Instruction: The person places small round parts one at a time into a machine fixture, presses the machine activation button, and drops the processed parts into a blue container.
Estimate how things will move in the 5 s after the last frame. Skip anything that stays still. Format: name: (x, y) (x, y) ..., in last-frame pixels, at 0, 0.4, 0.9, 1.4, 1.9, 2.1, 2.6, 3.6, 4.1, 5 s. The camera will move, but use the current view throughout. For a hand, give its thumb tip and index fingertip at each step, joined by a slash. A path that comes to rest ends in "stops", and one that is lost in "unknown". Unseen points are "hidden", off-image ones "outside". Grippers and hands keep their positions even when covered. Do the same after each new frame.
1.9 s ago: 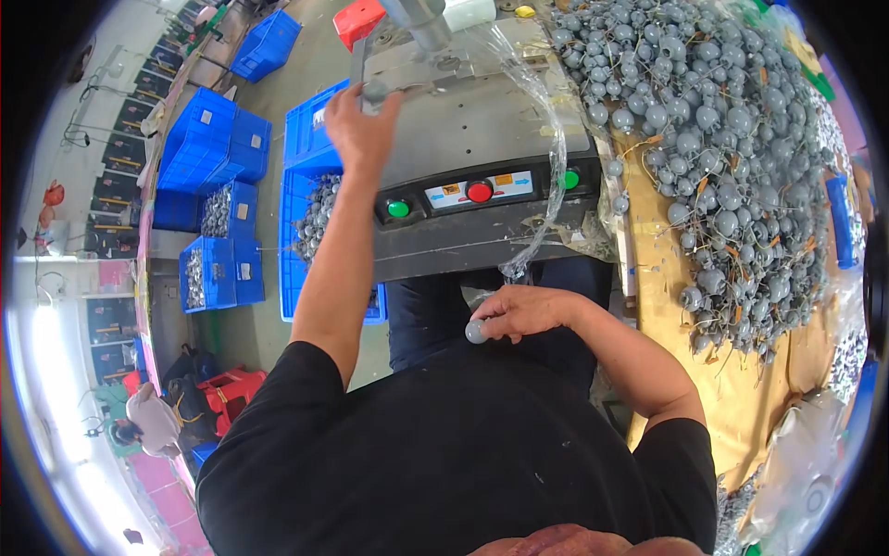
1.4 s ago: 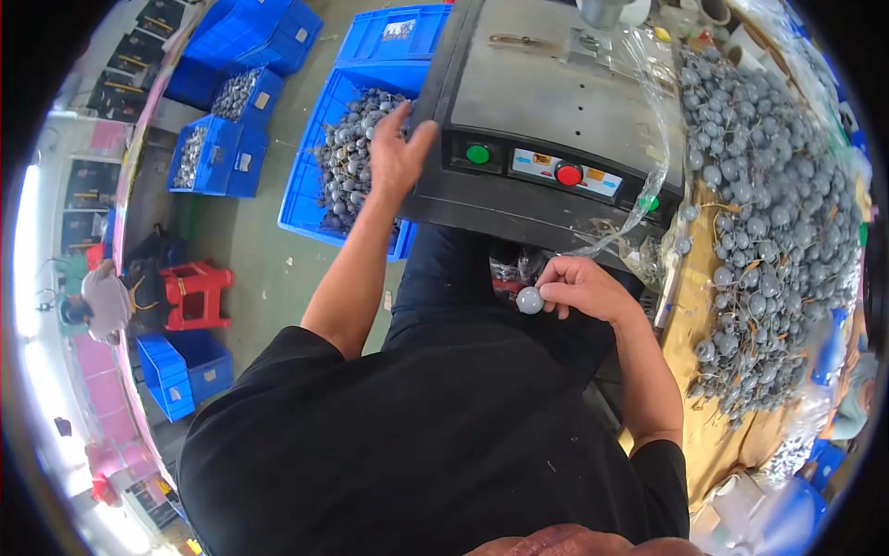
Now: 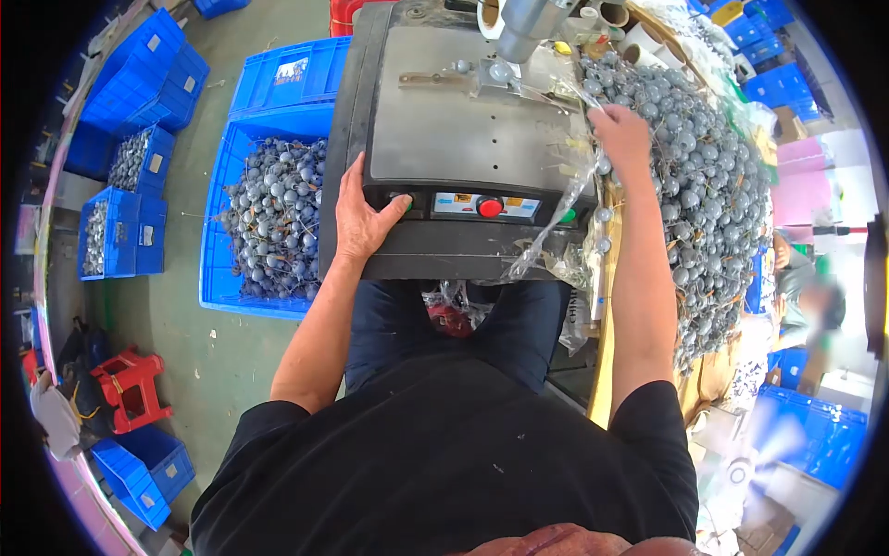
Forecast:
clear plastic film strip: (600, 146) (491, 162) (504, 176) (504, 176) (504, 176) (504, 176) (586, 172) (566, 230) (577, 162) (485, 167)
small gray ball part: (500, 72) (500, 72) (500, 72) (500, 72) (500, 72) (500, 72) (500, 72) (286, 140) hidden hidden
small gray ball part: hidden hidden hidden hidden (771, 314) (743, 322) (661, 343) (503, 76) stops
left hand: (407, 199)/(361, 155) (401, 204)/(360, 157) (405, 202)/(375, 158) (408, 205)/(378, 159) (412, 159)/(392, 127) (495, 120)/(480, 120) (571, 131)/(552, 122) (306, 131)/(268, 116) (404, 201)/(361, 157) (403, 204)/(368, 162)
right hand: (590, 116)/(594, 120) (483, 170)/(489, 165) (599, 213)/(588, 220) (701, 320)/(706, 325) (774, 309)/(770, 298) (759, 305)/(740, 292) (668, 346)/(661, 318) (516, 87)/(521, 82) (565, 121)/(574, 118) (565, 189)/(552, 200)

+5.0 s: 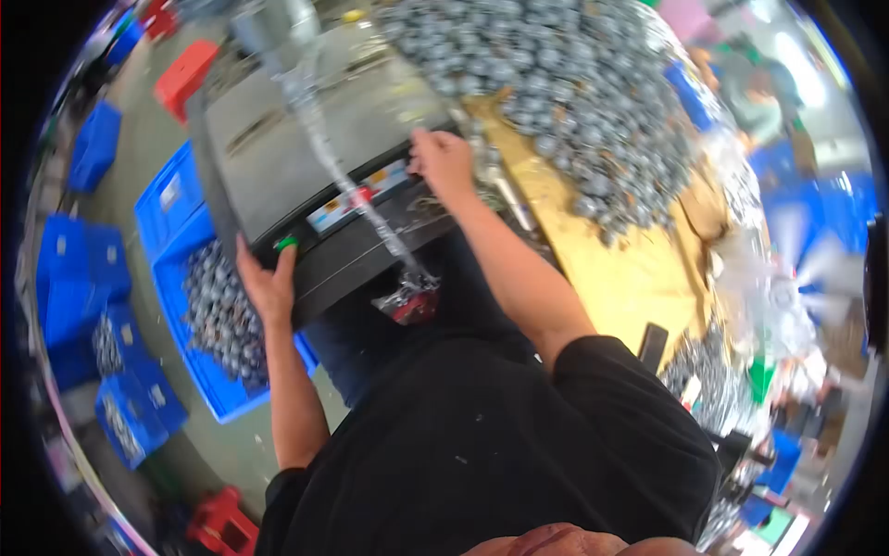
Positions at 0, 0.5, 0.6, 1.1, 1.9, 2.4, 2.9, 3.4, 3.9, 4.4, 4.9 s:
clear plastic film strip: (333, 164) (333, 164) (333, 164) (333, 164) (401, 123) (402, 135) stops
small gray ball part: (299, 88) (299, 88) (299, 88) (299, 88) (299, 88) (298, 80) (188, 194) hidden hidden hidden hidden
small gray ball part: hidden hidden hidden (728, 123) (710, 129) (672, 60) (700, 33) (687, 66) (730, 16) outside (324, 119)
small gray ball part: hidden hidden hidden hidden hidden hidden hidden hidden hidden (368, 159) (263, 222)
left hand: (289, 246)/(244, 233) (288, 248)/(247, 231) (287, 247)/(245, 231) (280, 242)/(239, 227) (393, 42)/(385, 54) (317, 85)/(278, 82) (208, 181)/(178, 189) (223, 232)/(208, 232) (254, 225)/(227, 208) (398, 175)/(393, 120) (286, 220)/(271, 194)
right hand: (411, 134)/(411, 151) (687, 107)/(692, 107) (685, 123)/(695, 126) (728, 113)/(726, 113) (713, 99)/(695, 108) (699, 62)/(674, 51) (701, 64)/(699, 45) (714, 62)/(704, 70) (754, 27)/(739, 23) outside (360, 81)/(367, 90)

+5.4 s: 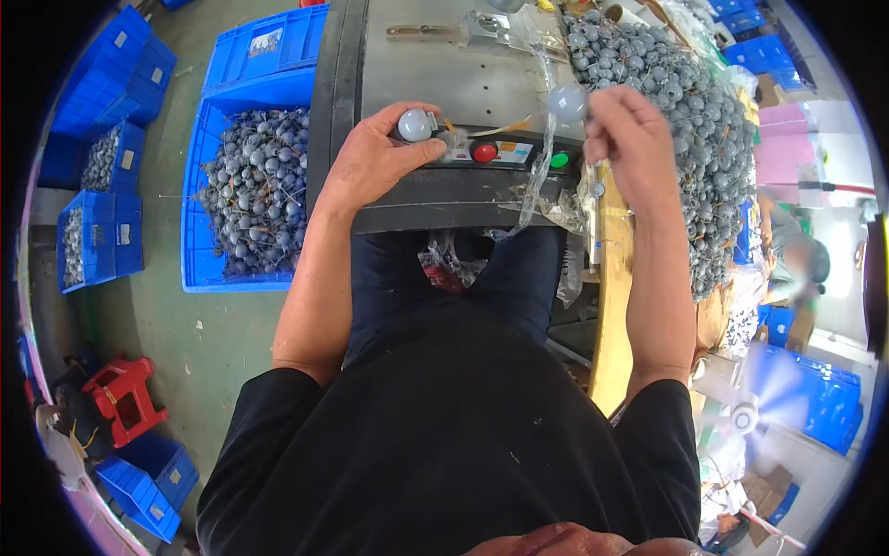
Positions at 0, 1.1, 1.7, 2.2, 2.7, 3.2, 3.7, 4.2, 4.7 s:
clear plastic film strip: (549, 132) (549, 132) (555, 116) (484, 119) (484, 119) (546, 120) (670, 137) (621, 130) (560, 102)
small gray ball part: (567, 103) (489, 21) (494, 29) (494, 29) (494, 29) (493, 34) (503, 25) (297, 31) hidden
small gray ball part: (414, 125) (350, 174) (360, 173) (362, 171) hidden hidden hidden hidden (375, 132)
left hand: (436, 148)/(434, 122) (370, 158)/(347, 126) (392, 158)/(350, 120) (397, 158)/(354, 121) (401, 107)/(393, 80) (505, 54)/(474, 10) (520, 43)/(484, 17) (323, 28)/(275, 27) (364, 97)/(369, 97)
right hand: (589, 100)/(584, 110) (501, 32)/(508, 28) (535, 53)/(538, 55) (553, 144)/(548, 150) (500, 180)/(509, 181) (540, 168)/(537, 174) (672, 143)/(668, 146) (627, 158)/(623, 156) (454, 189)/(463, 160)

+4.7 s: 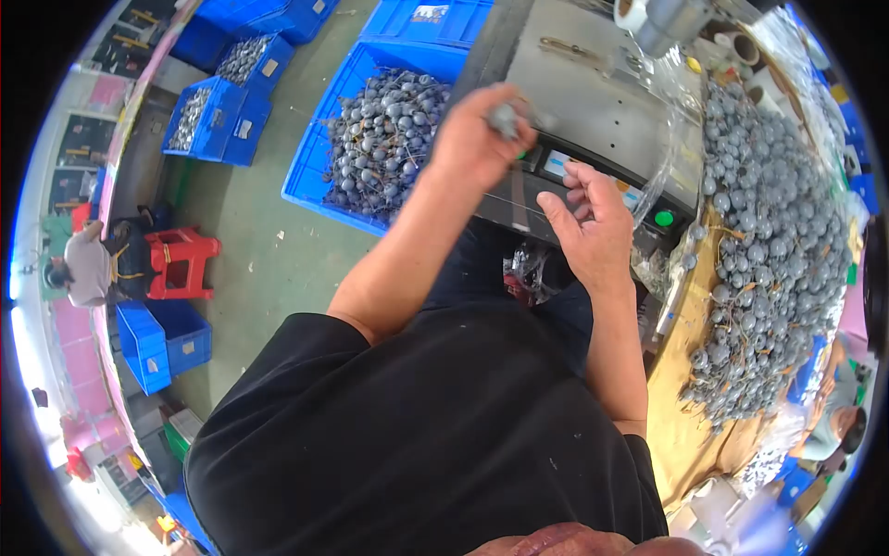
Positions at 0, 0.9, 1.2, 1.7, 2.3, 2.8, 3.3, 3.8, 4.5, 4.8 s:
clear plastic film strip: (672, 150) (672, 150) (672, 150) (676, 152) (611, 138) (609, 160) stops
small gray ball part: (503, 121) (595, 94) (635, 60) stops
small gray ball part: hidden hidden hidden hidden hidden hidden (723, 400) (764, 401) (791, 394) (798, 419)
left hand: (501, 87)/(506, 88) (577, 29)/(582, 27) (621, 1)/(626, 2) (544, 34)/(543, 31) (519, 151)/(490, 94) (521, 152)/(501, 100) unknown
right hand: (554, 195)/(570, 173) (612, 109)/(620, 102) (646, 76)/(649, 72) (678, 116)/(683, 106) (606, 149)/(607, 158) (685, 216)/(678, 219) (717, 396)/(731, 397) (768, 400)/(764, 396) (795, 386)/(789, 388) (804, 412)/(801, 409)

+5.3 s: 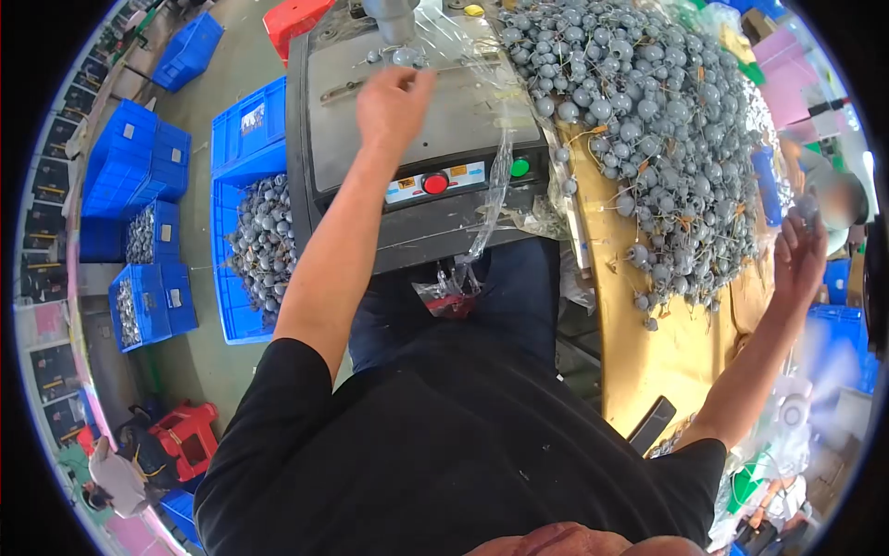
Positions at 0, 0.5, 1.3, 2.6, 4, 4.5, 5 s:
clear plastic film strip: (506, 139) (506, 139) (506, 139) (398, 142) (406, 154) (502, 123) (481, 150)
small gray ball part: (806, 211) (705, 216) (397, 55) (399, 62) (399, 62) (399, 62) (408, 51)
small gray ball part: hidden hidden hidden hidden (746, 244) (704, 244) (632, 236)
left hand: (440, 76)/(419, 75) (413, 69)/(382, 52) (330, 202)/(294, 179) (351, 208)/(305, 179) (396, 120)/(375, 116) (509, 71)/(489, 75) (426, 60)/(395, 44)
right hand: (815, 215)/(805, 188) (731, 216)/(727, 205) (413, 62)/(416, 55) (394, 132)/(402, 126) (756, 231)/(756, 228) (699, 249)/(687, 215) (605, 261)/(619, 230)

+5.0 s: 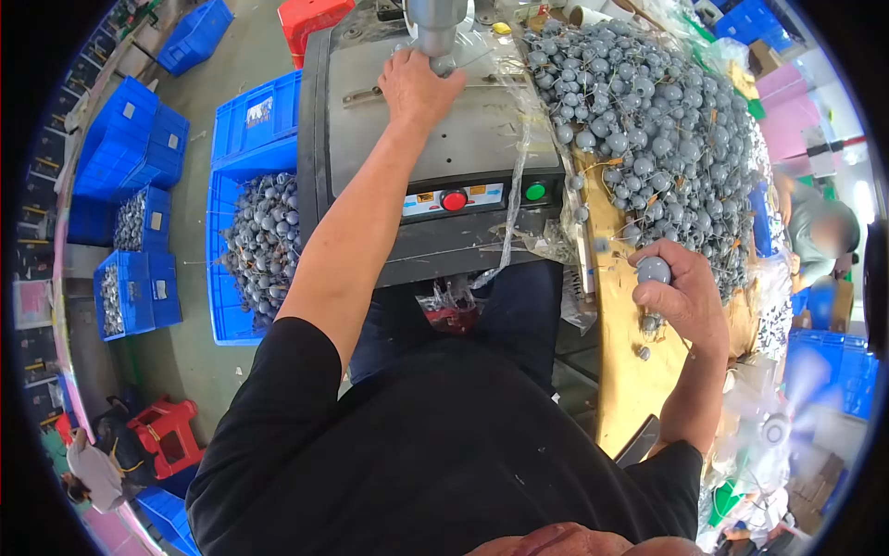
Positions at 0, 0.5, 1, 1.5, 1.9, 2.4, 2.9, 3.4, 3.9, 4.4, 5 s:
clear plastic film strip: (522, 146) (522, 146) (522, 146) (528, 132) (424, 156) (427, 169) (427, 169) (427, 169) (519, 155) stops
small gray ball part: (442, 64) (250, 151) hidden hidden hidden hidden hidden hidden hidden hidden hidden
small gray ball part: (653, 272) (432, 111) (434, 66) (432, 71) (432, 71) (432, 71) (432, 71) (432, 71) (432, 71) (443, 64) (243, 167)
small gray ball part: hidden hidden hidden hidden hidden hidden hidden (760, 297) (708, 288) (702, 310) (476, 139)
left hand: (459, 76)/(428, 54) (266, 150)/(233, 144) (364, 205)/(322, 182) (368, 214)/(322, 182) (369, 219)/(323, 183) (372, 217)/(333, 183) (376, 218)/(344, 184) (423, 126)/(403, 119) (547, 102)/(530, 102) (457, 78)/(423, 58) (258, 165)/(221, 159)
right hand: (629, 294)/(638, 264) (452, 128)/(442, 91) (446, 74)/(451, 70) (526, 101)/(533, 99) (425, 143)/(427, 143) (532, 197)/(535, 197) (651, 308)/(667, 311) (763, 301)/(759, 286) (727, 284)/(708, 263) (703, 303)/(701, 292) (504, 150)/(513, 137)

